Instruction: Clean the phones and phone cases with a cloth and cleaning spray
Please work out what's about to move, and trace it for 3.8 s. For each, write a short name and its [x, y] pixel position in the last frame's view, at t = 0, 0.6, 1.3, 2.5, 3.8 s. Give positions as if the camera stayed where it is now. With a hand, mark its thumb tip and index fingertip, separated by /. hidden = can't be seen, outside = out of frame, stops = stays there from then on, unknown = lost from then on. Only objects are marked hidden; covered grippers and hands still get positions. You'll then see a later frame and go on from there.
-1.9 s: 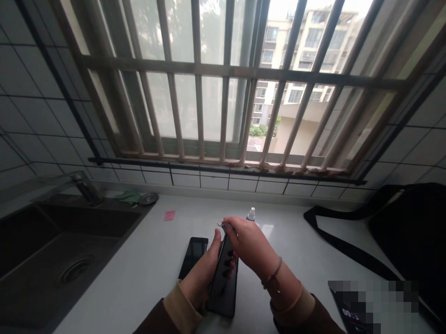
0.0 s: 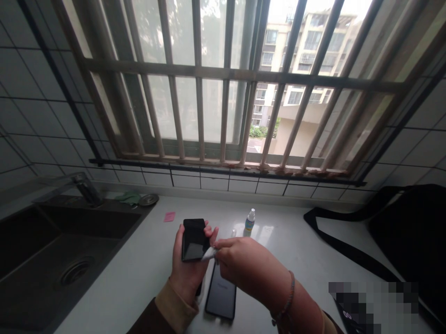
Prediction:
gray-backed smartphone: [194, 239] [207, 237] [210, 244] [222, 259] [211, 249]
gray cleaning cloth: hidden [234, 224] [239, 217] [217, 223] [209, 225]
left hand: [188, 226]/[203, 224] [203, 227]/[206, 225] [198, 224]/[221, 227] [216, 228]/[229, 223] [204, 228]/[223, 225]

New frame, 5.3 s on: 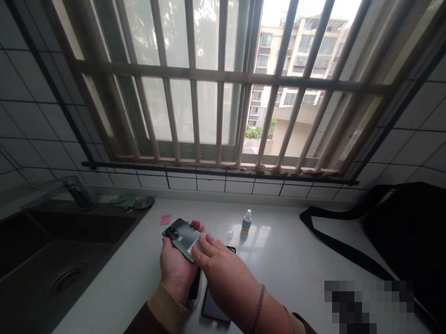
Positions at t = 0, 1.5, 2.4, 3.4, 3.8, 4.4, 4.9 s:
gray-backed smartphone: [184, 239] [198, 244] [201, 245] [218, 248] [231, 253] [253, 263] [250, 266]
black phone case: [215, 302] [215, 302] [215, 302] [215, 302] [215, 302] [215, 302] [225, 282]
gray cleaning cloth: [198, 244] [205, 274] [260, 245] [264, 242] stops
left hand: [168, 237]/[189, 225] [182, 231]/[201, 226] [189, 229]/[206, 227] [220, 232]/[222, 236] [233, 246]/[236, 231] [219, 256]/[215, 251] [214, 253]/[215, 240]
right hand: [201, 270]/[191, 249] [215, 293]/[210, 293] [266, 234]/[262, 234] [221, 241]/[221, 247] [234, 229]/[235, 236] [245, 237]/[249, 239] [243, 238]/[248, 240]

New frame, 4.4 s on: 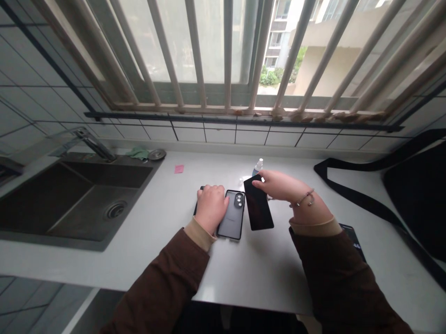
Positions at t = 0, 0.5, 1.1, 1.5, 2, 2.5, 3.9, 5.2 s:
gray-backed smartphone: [259, 203] [255, 205] [251, 200] [246, 203] [244, 205] [244, 207] [221, 189] [229, 196]
black phone case: [232, 214] [233, 211] [239, 208] [233, 206] [231, 204] [233, 206] hidden hidden
left hand: [227, 198]/[224, 194] [223, 196]/[223, 186] [234, 191]/[235, 184] [236, 186]/[238, 188] [234, 184]/[237, 186] [237, 186]/[241, 186] [210, 176]/[216, 173] [221, 176]/[223, 176]
right hand: [253, 183]/[256, 185] [251, 183]/[255, 186] [249, 178]/[253, 181] [245, 181]/[248, 182] [243, 183]/[248, 181] [243, 182]/[252, 184] [223, 208]/[239, 222] [230, 184]/[248, 207]

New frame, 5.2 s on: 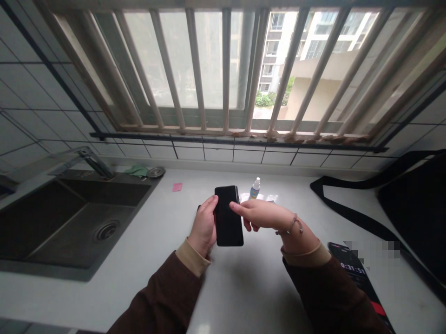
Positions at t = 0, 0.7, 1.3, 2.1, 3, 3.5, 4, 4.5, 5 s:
gray-backed smartphone: [229, 216] [236, 228] [237, 226] [238, 228] [244, 237] [242, 237] [249, 240] stops
smartphone in clear case: [199, 219] [199, 219] [199, 219] [199, 219] [209, 219] [213, 220] [220, 219] [231, 226] [228, 229]
left hand: [220, 195]/[222, 195] [233, 203]/[238, 204] [232, 203]/[235, 205] [234, 205]/[233, 209] [217, 215]/[206, 207] [220, 212]/[210, 209] [231, 206]/[222, 198] [236, 206]/[232, 199] [223, 194]/[229, 203]
right hand: [229, 204]/[248, 228] [239, 191]/[251, 216] [242, 195]/[241, 195] [227, 219]/[241, 190] [233, 228]/[243, 209] [234, 226]/[243, 209] [236, 196]/[240, 204] [235, 196]/[238, 211] [229, 197]/[231, 207]

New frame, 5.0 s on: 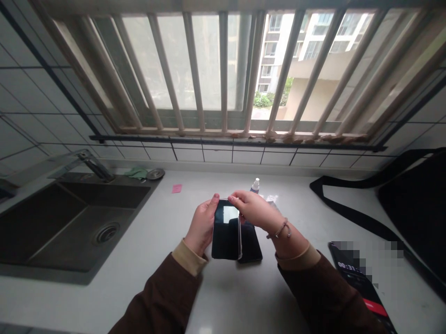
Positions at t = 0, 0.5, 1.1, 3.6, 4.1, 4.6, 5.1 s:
smartphone in clear case: [226, 230] [209, 210] [206, 207] [221, 232] [219, 238] stops
small spray bottle: [255, 186] [255, 186] [255, 186] [255, 186] [255, 186] [253, 188] [223, 194]
left hand: [221, 195]/[228, 204] [187, 189]/[198, 195] [174, 195]/[191, 190] [225, 219]/[215, 215] [224, 220]/[216, 216] [226, 218]/[216, 215] [225, 206]/[222, 196]
right hand: [228, 198]/[231, 208] [217, 224]/[225, 237] [208, 234]/[213, 218] unknown

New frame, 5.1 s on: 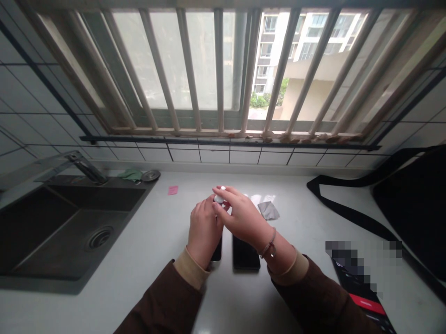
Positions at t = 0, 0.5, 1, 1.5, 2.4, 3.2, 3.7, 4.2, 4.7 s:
gray cleaning cloth: [269, 211] [269, 211] [269, 211] [269, 211] [269, 211] [265, 212] [258, 202] [236, 207] [230, 212]
small spray bottle: [220, 197] [219, 204] [220, 205] [219, 209] [213, 198] [208, 196] stops
small clear bottle cap: [235, 198] [233, 194] [232, 189] [224, 197] [214, 190] [208, 189] stops
left hand: [223, 208]/[220, 198] [221, 210]/[220, 209] [221, 211]/[220, 211] [222, 211]/[220, 210] [217, 200]/[216, 194] [215, 200]/[207, 191] [213, 194]/[192, 180] [233, 205]/[234, 208] [231, 205]/[233, 205]
right hand: [216, 205]/[211, 190] [236, 203]/[228, 199] [231, 190]/[235, 186] [221, 200]/[224, 195] [268, 196]/[267, 194] [267, 206]/[267, 208] [260, 199]/[260, 200] [236, 201]/[235, 200] [231, 205]/[228, 199]

